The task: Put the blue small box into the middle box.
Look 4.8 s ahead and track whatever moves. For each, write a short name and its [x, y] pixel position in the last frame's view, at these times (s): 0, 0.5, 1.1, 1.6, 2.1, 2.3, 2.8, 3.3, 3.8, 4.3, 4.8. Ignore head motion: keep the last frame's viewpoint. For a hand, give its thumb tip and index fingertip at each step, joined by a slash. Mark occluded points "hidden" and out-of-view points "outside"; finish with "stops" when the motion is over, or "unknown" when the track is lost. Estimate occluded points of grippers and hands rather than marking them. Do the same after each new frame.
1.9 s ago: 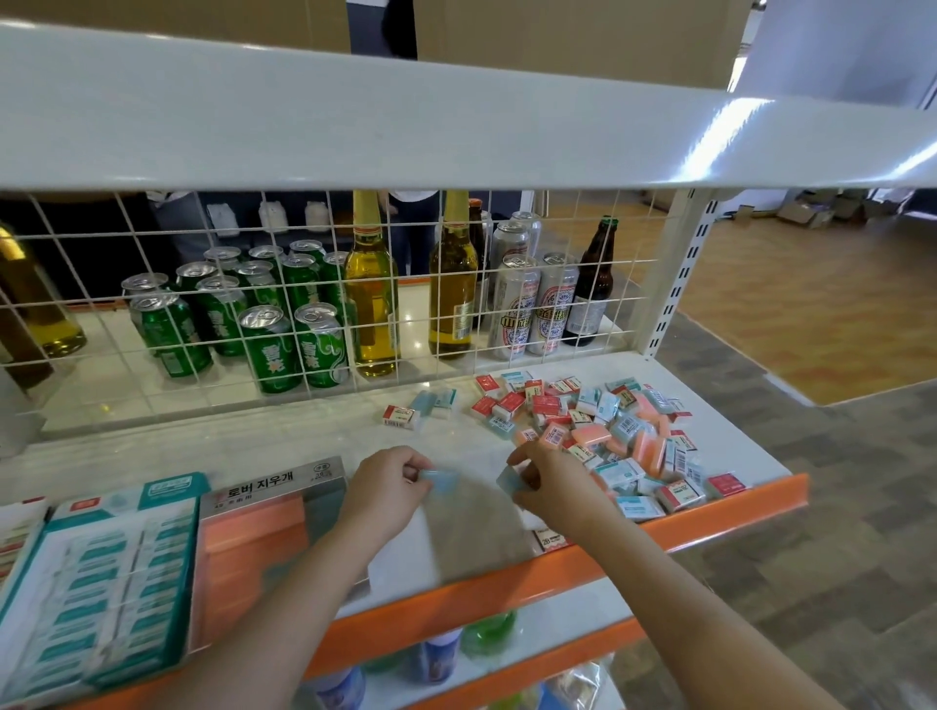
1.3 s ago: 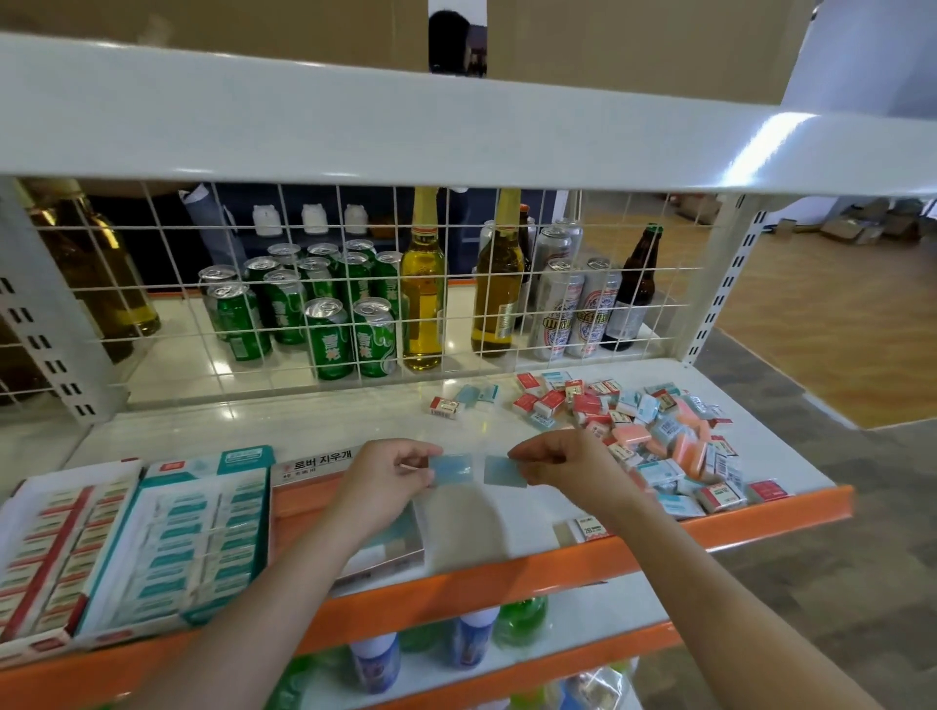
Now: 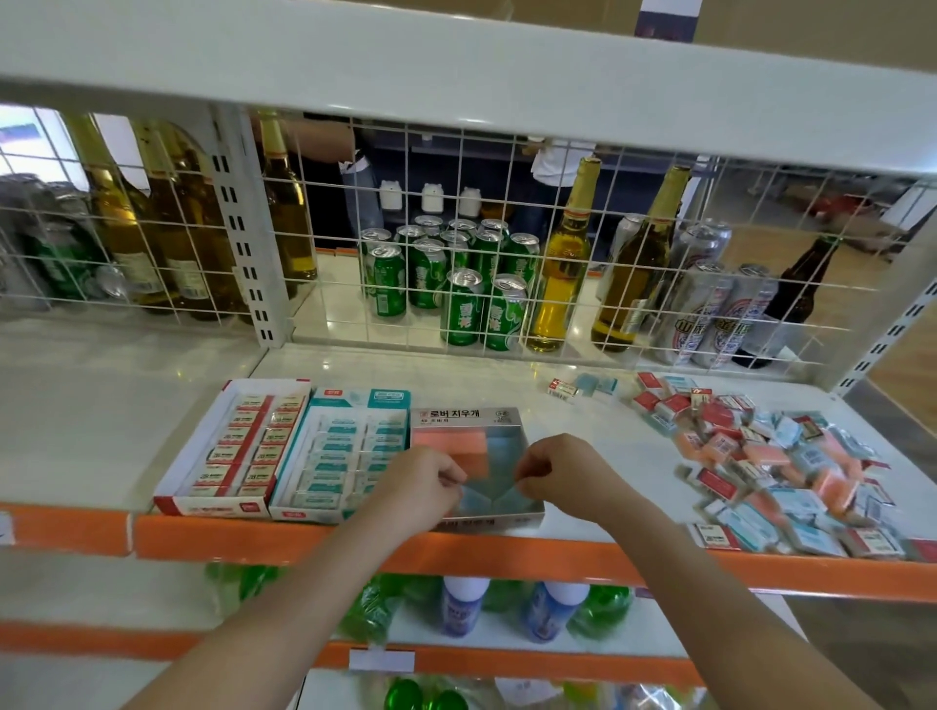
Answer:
red and white small box: [713, 536] [713, 536] [713, 536] [713, 536] [713, 536] [724, 532] [681, 496] [628, 458] [614, 456] [601, 451] [605, 453]
red and white small box: [714, 482] [714, 482] [714, 482] [714, 482] [714, 482] [714, 482] [719, 482] [690, 472] [670, 488] [660, 477] [674, 489]
left hand: [461, 477]/[469, 464] [485, 517]/[469, 488] [506, 491]/[497, 460] [618, 485]/[610, 486] [700, 525]/[685, 508] [703, 537]/[699, 528] [656, 496]/[662, 484] [600, 458]/[611, 449] [585, 451]/[600, 445] [573, 444]/[584, 436] [579, 445]/[591, 436]
right hand: [522, 479]/[514, 477] [514, 500]/[504, 476] [535, 488]/[525, 465] [680, 492]/[666, 477] [763, 517]/[752, 503] [770, 515]/[755, 501] [738, 489]/[729, 480] [686, 472]/[686, 461] [668, 488]/[672, 463] [660, 479]/[650, 461] [688, 487]/[679, 466]

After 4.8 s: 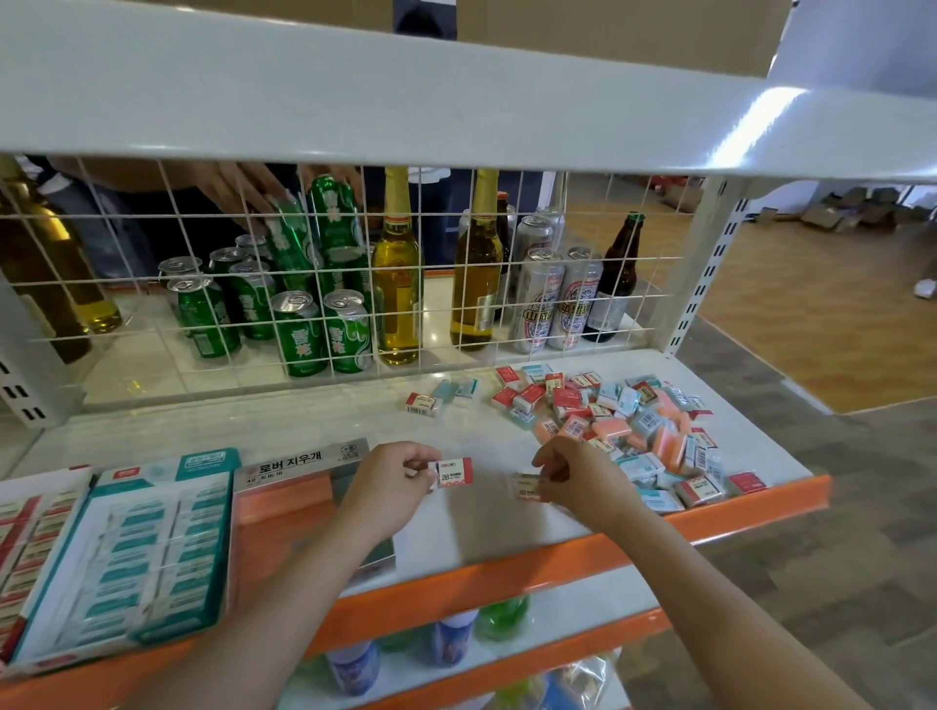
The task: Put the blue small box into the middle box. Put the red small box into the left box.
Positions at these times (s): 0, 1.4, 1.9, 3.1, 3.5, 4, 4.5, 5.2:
red and white small box: [451, 471] [122, 548] outside outside hidden hidden hidden hidden
red and white small box: [530, 487] [238, 507] [11, 574] outside outside hidden hidden hidden
left hand: [430, 466]/[442, 453] [127, 529]/[152, 493] outside outside outside outside [151, 518]/[169, 516] [476, 502]/[494, 457]
right hand: [541, 482]/[532, 462] [265, 492]/[248, 482] [39, 549]/[26, 540] outside/[3, 576] [7, 593]/[17, 568] [12, 601]/[27, 566] [247, 518]/[245, 505] [568, 496]/[558, 474]

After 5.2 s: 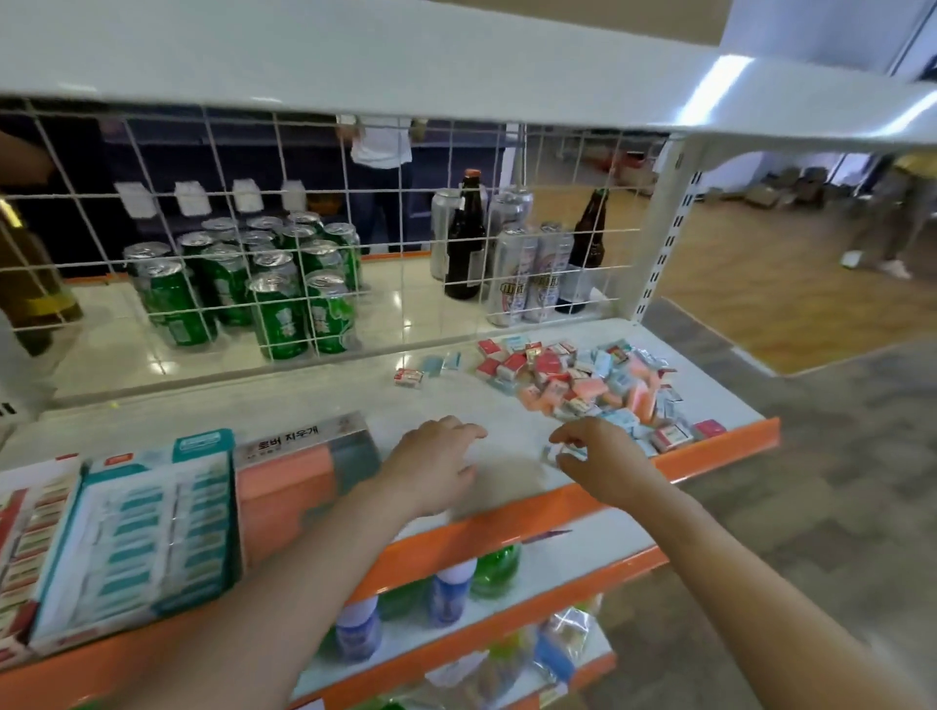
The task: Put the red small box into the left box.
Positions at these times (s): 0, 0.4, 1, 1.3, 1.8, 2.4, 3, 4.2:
blue and white small box: [565, 454] [565, 454] [578, 467] [560, 467] [493, 430] [488, 433] [481, 438] [465, 440]
blue and white small box: hidden [591, 451] [591, 451] [591, 451] [591, 448] [595, 417] [569, 438] [528, 431]
left hand: [476, 459]/[488, 419] [568, 468]/[563, 422] [581, 474]/[568, 457] [562, 462]/[561, 451] [487, 427]/[487, 422] [473, 421]/[479, 417] [477, 436]/[478, 429] [440, 445]/[452, 426]
right hand: [559, 448]/[548, 431] [628, 447]/[619, 429] [620, 443]/[614, 423] [635, 422]/[621, 424] [610, 456]/[605, 440] [612, 400]/[600, 394] [589, 428]/[583, 420] [550, 430]/[541, 419]

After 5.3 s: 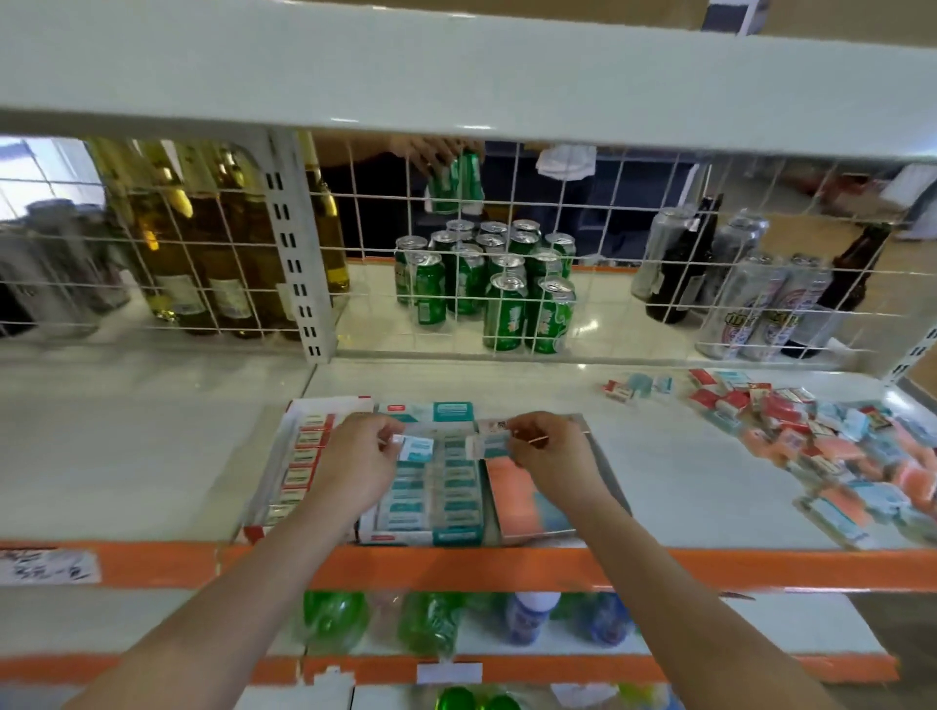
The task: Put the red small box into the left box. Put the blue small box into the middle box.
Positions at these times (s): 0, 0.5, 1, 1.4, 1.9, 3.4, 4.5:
blue and white small box: [488, 445] [449, 429] [451, 434] [451, 432] hidden hidden hidden
blue and white small box: [834, 520] [834, 520] [834, 520] [834, 520] [834, 520] [827, 522] [705, 474]
blue and white small box: hidden hidden hidden hidden hidden [869, 497] [795, 494]
left hand: [397, 433]/[402, 418] [385, 414]/[393, 404] [408, 424]/[410, 399] [409, 433]/[415, 408] [507, 409]/[510, 398] [821, 523]/[812, 499] [699, 475]/[685, 453]
right hand: [508, 437]/[501, 425] [463, 416]/[464, 404] [454, 431]/[455, 421] [447, 427]/[449, 403] [603, 432]/[594, 412] [889, 499]/[874, 493] [804, 492]/[793, 473]

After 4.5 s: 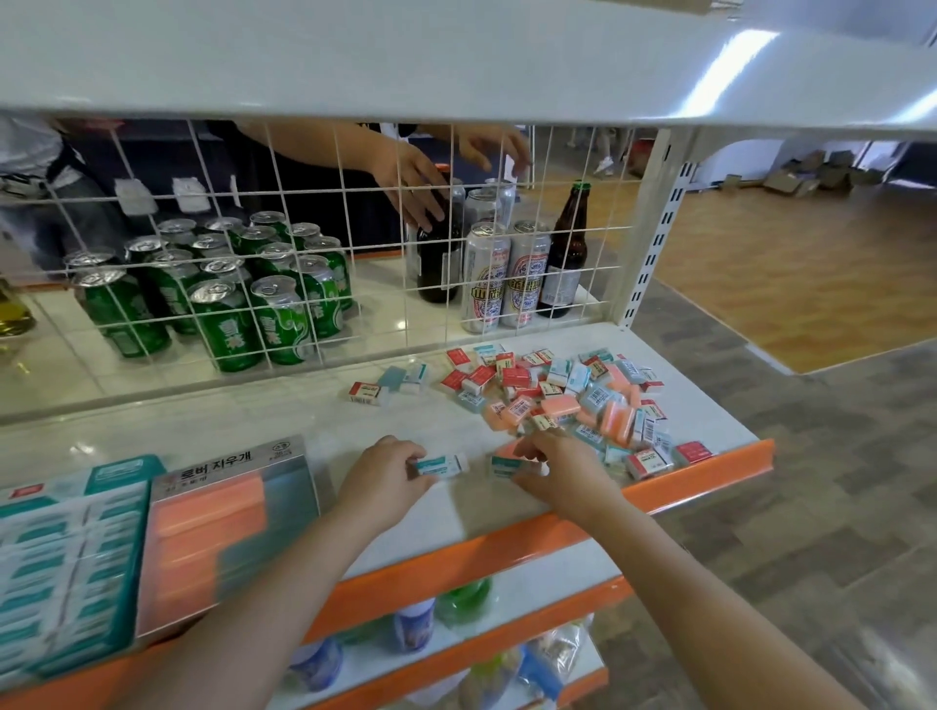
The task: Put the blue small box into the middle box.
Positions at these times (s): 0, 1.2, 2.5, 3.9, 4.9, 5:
blue and white small box: [439, 466] [422, 464] [341, 494] outside hidden hidden
blue and white small box: [515, 466] [513, 481] [427, 472] [94, 513] hidden hidden
left hand: [433, 468]/[425, 446] [424, 459]/[433, 440] [321, 486]/[331, 468] outside/[14, 507] [96, 515]/[122, 490] [146, 497]/[168, 479]
right hand: [519, 462]/[515, 444] [535, 480]/[523, 462] [452, 459]/[432, 447] [94, 522]/[107, 510] [193, 492]/[191, 470] [251, 485]/[247, 471]

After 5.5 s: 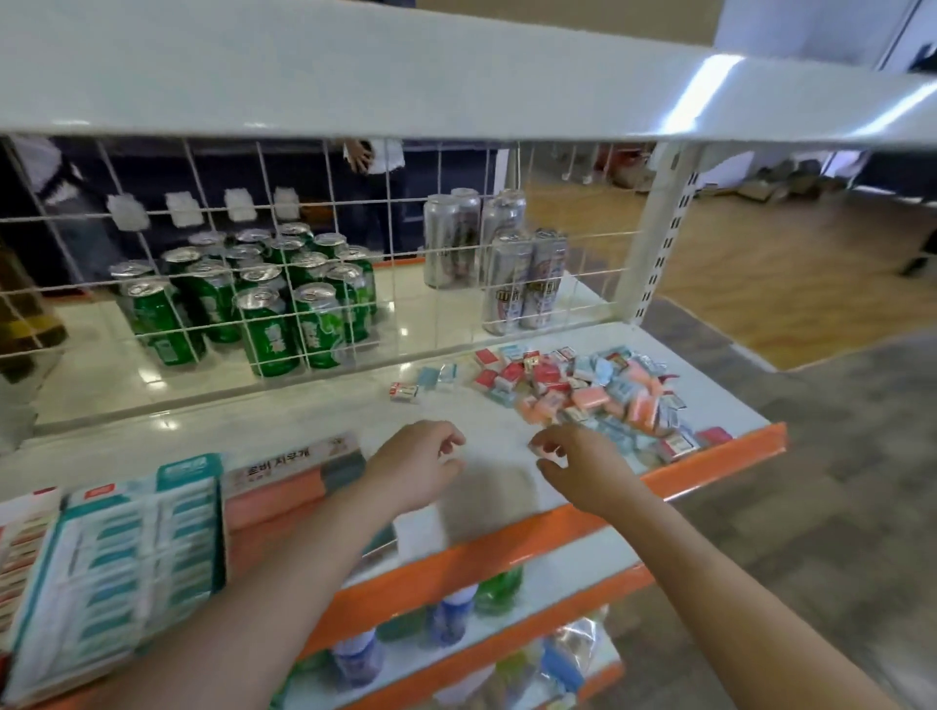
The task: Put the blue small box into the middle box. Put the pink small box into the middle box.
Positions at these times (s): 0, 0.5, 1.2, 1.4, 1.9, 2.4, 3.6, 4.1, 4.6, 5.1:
plain pink eraser: [548, 442] [557, 439] [533, 429] [507, 432] [479, 450] [474, 440] [351, 483] [248, 525] [247, 529] [253, 531]
plain pink eraser: [590, 397] [590, 397] [585, 402] [579, 403] [534, 443] [533, 436] [418, 468] [326, 508] [313, 520] [307, 512]
left hand: [460, 454]/[462, 436] [550, 446]/[535, 432] [518, 437]/[523, 425] [490, 434]/[496, 412] [474, 447]/[476, 444] [462, 450]/[462, 440] [334, 480]/[339, 453] [248, 513]/[249, 488] [250, 505]/[250, 501] [274, 520]/[276, 503]
right hand: [538, 454]/[527, 433] [618, 421]/[603, 398] [587, 394]/[578, 391] [582, 396]/[572, 390] [548, 439]/[535, 429] [550, 435]/[537, 422] [445, 459]/[423, 445] [352, 484]/[336, 478] [329, 507]/[314, 493] [312, 506]/[301, 482]

